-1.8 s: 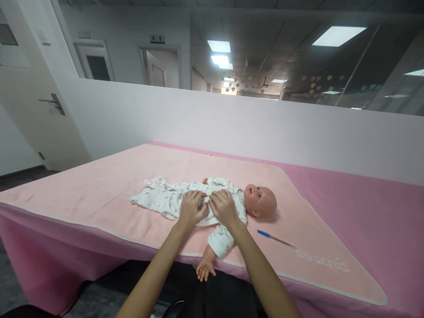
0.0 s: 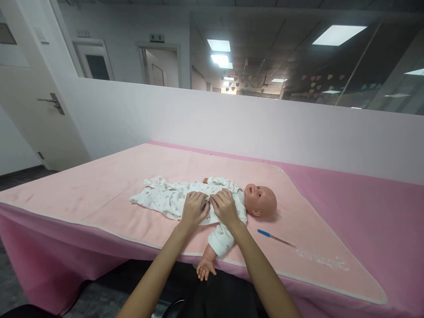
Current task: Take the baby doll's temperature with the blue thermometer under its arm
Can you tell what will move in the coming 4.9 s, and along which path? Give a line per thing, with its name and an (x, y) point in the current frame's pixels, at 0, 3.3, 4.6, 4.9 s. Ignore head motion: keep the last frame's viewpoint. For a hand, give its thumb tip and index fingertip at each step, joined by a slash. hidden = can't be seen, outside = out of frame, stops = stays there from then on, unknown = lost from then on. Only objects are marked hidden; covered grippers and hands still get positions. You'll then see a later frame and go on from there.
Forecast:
right hand: (213, 199)/(209, 198) (229, 295)/(230, 311) (287, 245)/(281, 237) (287, 244)/(282, 237)

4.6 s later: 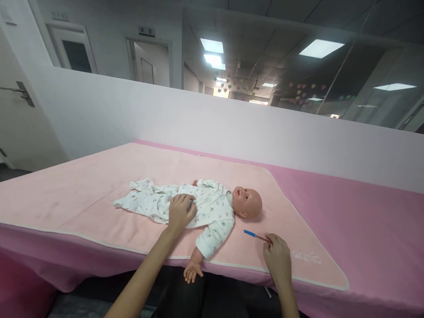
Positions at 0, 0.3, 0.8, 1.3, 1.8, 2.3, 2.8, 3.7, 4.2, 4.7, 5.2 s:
blue-capped thermometer: (261, 238) (261, 237) (262, 238) (262, 237) (262, 238) (262, 238) (266, 240) (287, 197) (255, 212) (252, 241) (252, 237)
left hand: (192, 204)/(195, 202) (193, 204)/(195, 202) (192, 203)/(195, 202) (187, 201)/(188, 195) (185, 199)/(188, 196) (194, 203)/(195, 203) (183, 199)/(185, 191) (222, 198)/(224, 198) stops
right hand: (270, 244)/(265, 237) (270, 244)/(266, 237) (271, 242)/(272, 235) (271, 242)/(268, 240) (272, 242)/(269, 240) (272, 242)/(269, 240) (276, 238)/(275, 235) (280, 195)/(264, 202) (264, 193)/(259, 208) (249, 238)/(241, 236) (253, 246)/(247, 232)

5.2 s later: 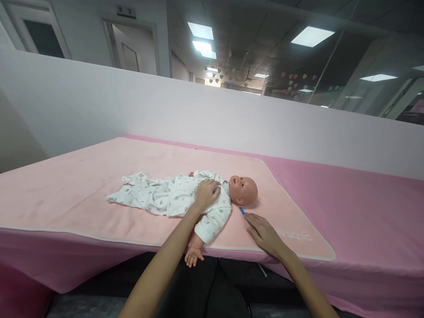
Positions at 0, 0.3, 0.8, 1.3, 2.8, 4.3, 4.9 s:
left hand: (219, 188)/(221, 187) (218, 188)/(220, 187) (214, 186)/(218, 186) (215, 183)/(218, 182) (215, 186)/(219, 183) (204, 189)/(206, 190) (204, 190)/(206, 189)
right hand: (250, 229)/(244, 218) (231, 201)/(223, 193) (219, 191)/(213, 180) (219, 188)/(213, 180) (220, 187)/(216, 180) (209, 191)/(206, 188) (208, 190)/(206, 191)

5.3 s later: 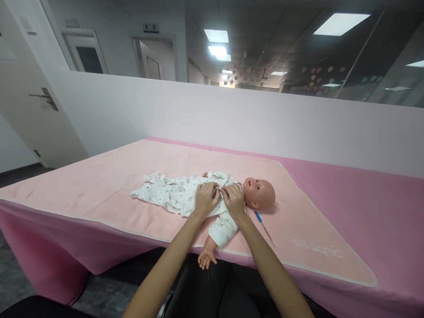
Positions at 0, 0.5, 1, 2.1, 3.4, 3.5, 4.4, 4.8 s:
left hand: (218, 190)/(219, 188) (202, 191)/(203, 192) (202, 191)/(204, 192) (207, 189)/(208, 188) (202, 190)/(205, 186) (203, 190)/(205, 186) (201, 190)/(202, 191) (199, 190)/(202, 190)
right hand: (222, 190)/(221, 191) (224, 189)/(223, 190) (224, 188)/(222, 189) (225, 188)/(222, 190) (225, 189)/(222, 190) (225, 189)/(222, 190) (232, 190)/(225, 186) (235, 190)/(228, 183)

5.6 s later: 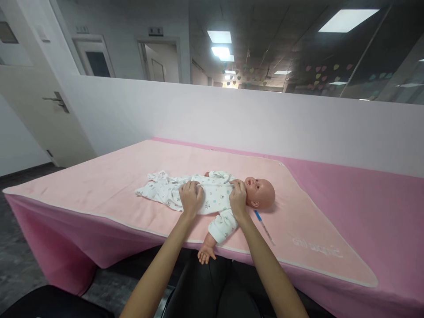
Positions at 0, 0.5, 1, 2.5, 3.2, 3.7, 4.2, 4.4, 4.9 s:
blue-capped thermometer: (264, 227) (262, 224) (268, 219) hidden hidden hidden hidden hidden hidden
left hand: (198, 187)/(200, 187) (227, 176)/(229, 175) (228, 176)/(227, 183) (222, 175)/(215, 175) (223, 176)/(214, 180) stops
right hand: (236, 190)/(228, 182) (270, 233)/(270, 232) (281, 227)/(279, 225) (239, 188)/(234, 188) (270, 176)/(264, 178) (266, 178)/(259, 182) (267, 177)/(262, 180) stops

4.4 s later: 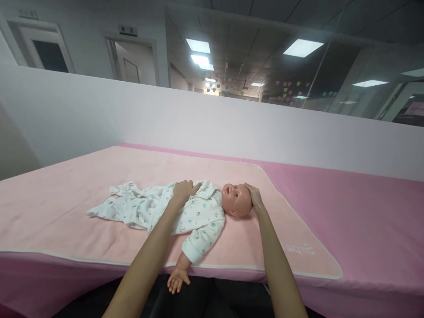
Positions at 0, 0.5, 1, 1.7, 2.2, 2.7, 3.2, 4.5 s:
left hand: (201, 184)/(192, 187) (201, 184)/(192, 187) (200, 184)/(192, 186) (200, 184)/(192, 187) (201, 183)/(193, 186) (196, 179)/(194, 176) (212, 199)/(215, 189) (201, 180)/(203, 179)

